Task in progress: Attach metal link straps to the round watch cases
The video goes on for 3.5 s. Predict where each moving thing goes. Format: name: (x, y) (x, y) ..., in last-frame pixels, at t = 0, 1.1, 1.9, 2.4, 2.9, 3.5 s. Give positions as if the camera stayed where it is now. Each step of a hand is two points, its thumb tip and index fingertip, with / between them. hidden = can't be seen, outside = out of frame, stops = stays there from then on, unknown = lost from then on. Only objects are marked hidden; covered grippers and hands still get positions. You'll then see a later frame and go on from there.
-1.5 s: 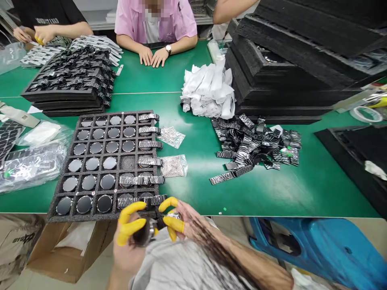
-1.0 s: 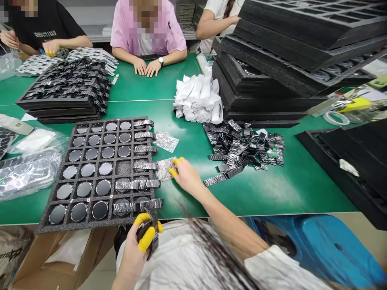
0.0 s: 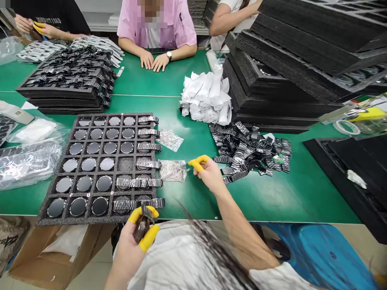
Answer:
black watch with metal link strap: (143, 224) (157, 221) (155, 227) (158, 227) (156, 222) (157, 232)
left hand: (156, 224)/(150, 210) (155, 225)/(159, 203) (152, 226)/(162, 208) (148, 230)/(165, 210) (157, 232)/(167, 209) (158, 240)/(164, 219)
right hand: (189, 162)/(194, 165) (169, 202)/(172, 206) (175, 231)/(168, 237) (166, 231)/(167, 241) (163, 226)/(161, 232) (167, 231)/(162, 239)

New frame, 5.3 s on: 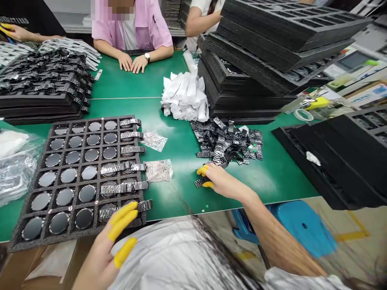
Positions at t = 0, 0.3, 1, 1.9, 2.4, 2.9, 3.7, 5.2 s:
round black watch case: (109, 153) (109, 153) (109, 153) (109, 153) (109, 153) (109, 153) (105, 155) (145, 224)
black metal link strap: hidden (212, 180) (143, 241) (141, 232) (141, 235) (159, 229) (189, 220) (151, 239)
left hand: (131, 237)/(134, 211) (177, 238)/(181, 212) (139, 233)/(161, 232) (150, 224)/(157, 219) (152, 231)/(163, 222) (128, 189)/(135, 177) (112, 158)/(109, 155) (154, 237)/(160, 211)

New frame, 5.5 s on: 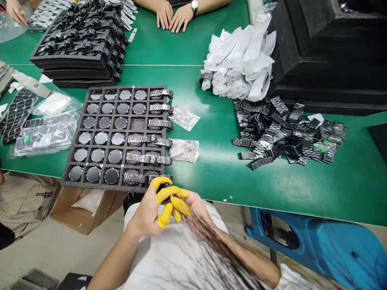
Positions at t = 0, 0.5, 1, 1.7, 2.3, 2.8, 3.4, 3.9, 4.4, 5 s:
round black watch case: (164, 194) hidden hidden (152, 199) (158, 196) (161, 200) (156, 195) (160, 197) (158, 192) (162, 202)
black metal link strap: (174, 206) (169, 209) (173, 206) (156, 192) (169, 186) (171, 192) (164, 200) (168, 202) (166, 202) (169, 214)
right hand: (171, 199)/(168, 204) (167, 212)/(163, 204) (172, 191)/(172, 190) (201, 158)/(200, 159) (179, 192)/(174, 180) (176, 186)/(177, 178) (169, 204)/(165, 206) (160, 209)/(164, 212) (165, 196)/(162, 204) (172, 202)/(163, 196)

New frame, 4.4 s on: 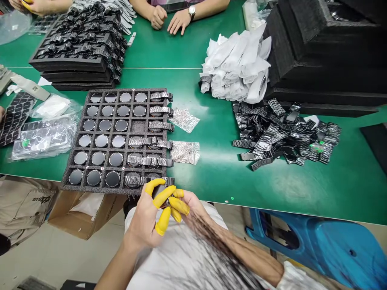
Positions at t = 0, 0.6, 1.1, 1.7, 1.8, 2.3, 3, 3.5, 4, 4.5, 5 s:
round black watch case: (161, 195) (165, 205) (150, 186) (136, 126) (138, 125) (144, 121) (139, 119) (137, 107) (151, 150) (177, 181) (183, 180)
black metal link strap: (169, 205) (172, 217) (161, 191) (147, 129) (148, 129) (153, 127) (150, 124) (147, 121) (163, 141) (189, 190) (193, 194)
left hand: (164, 209)/(174, 189) (157, 209)/(167, 189) (141, 184)/(154, 184) (129, 131)/(134, 121) (135, 130)/(137, 119) (137, 124)/(142, 120) (133, 123)/(136, 116) (128, 103)/(127, 98) (152, 156)/(161, 151) (180, 182)/(184, 168) (185, 183)/(189, 175)
right hand: (168, 199)/(164, 207) (175, 205)/(165, 198) (165, 189)/(156, 176) (144, 124)/(142, 120) (144, 122)/(143, 118) (143, 115)/(147, 114) (144, 117)/(143, 112) (141, 98)/(143, 101) (172, 150)/(172, 135) (190, 175)/(186, 166) (194, 177)/(190, 174)

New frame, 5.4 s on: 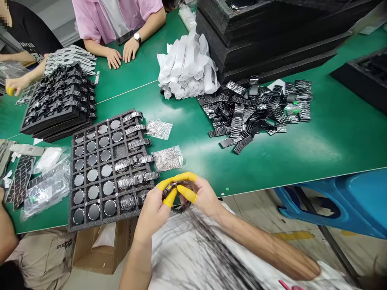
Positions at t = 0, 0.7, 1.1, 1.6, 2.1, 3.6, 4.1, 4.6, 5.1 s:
round black watch case: (170, 189) (174, 191) (170, 184) (178, 173) (179, 174) (176, 178) (164, 189) (172, 179) (175, 167)
black metal link strap: (181, 201) (184, 204) (183, 202) (203, 170) (215, 168) (212, 170) (210, 171) (199, 173) (205, 175)
left hand: (175, 192)/(176, 183) (179, 191)/(180, 179) (177, 183)/(174, 172) (185, 170)/(173, 162) (183, 170)/(178, 164) (179, 175)/(176, 169) (167, 189)/(162, 177) (176, 180)/(177, 166) (176, 171)/(180, 157)
right hand: (175, 187)/(174, 182) (176, 185)/(178, 183) (191, 182)/(193, 179) (222, 164)/(216, 158) (189, 182)/(187, 173) (188, 180)/(184, 174) (186, 181)/(180, 173) (190, 180)/(185, 172) (205, 171)/(196, 172)

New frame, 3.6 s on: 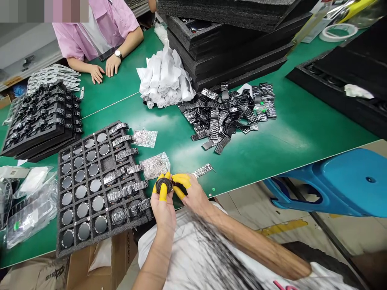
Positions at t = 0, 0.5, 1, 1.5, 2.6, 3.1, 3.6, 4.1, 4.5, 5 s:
round black watch case: (163, 185) (151, 199) (160, 187) (162, 175) (175, 178) (173, 183) (171, 185) (165, 187) (164, 191) (128, 182)
black metal link strap: (197, 174) (195, 175) (184, 179) (190, 179) (184, 184) (181, 189) (178, 191) (175, 194) (172, 196) (151, 200)
left hand: (165, 183)/(163, 176) (154, 199)/(150, 186) (163, 188)/(164, 174) (163, 179)/(166, 165) (166, 181)/(180, 166) (163, 186)/(177, 170) (162, 188)/(175, 172) (169, 199)/(176, 180) (168, 200)/(174, 184) (127, 178)/(126, 179)
right hand: (176, 186)/(171, 180) (174, 187)/(168, 180) (176, 186)/(171, 179) (188, 176)/(182, 178) (178, 183)/(180, 188) (174, 190)/(177, 194) (173, 191)/(176, 196) (172, 191)/(172, 197) (169, 196)/(170, 200) (163, 214)/(167, 217)

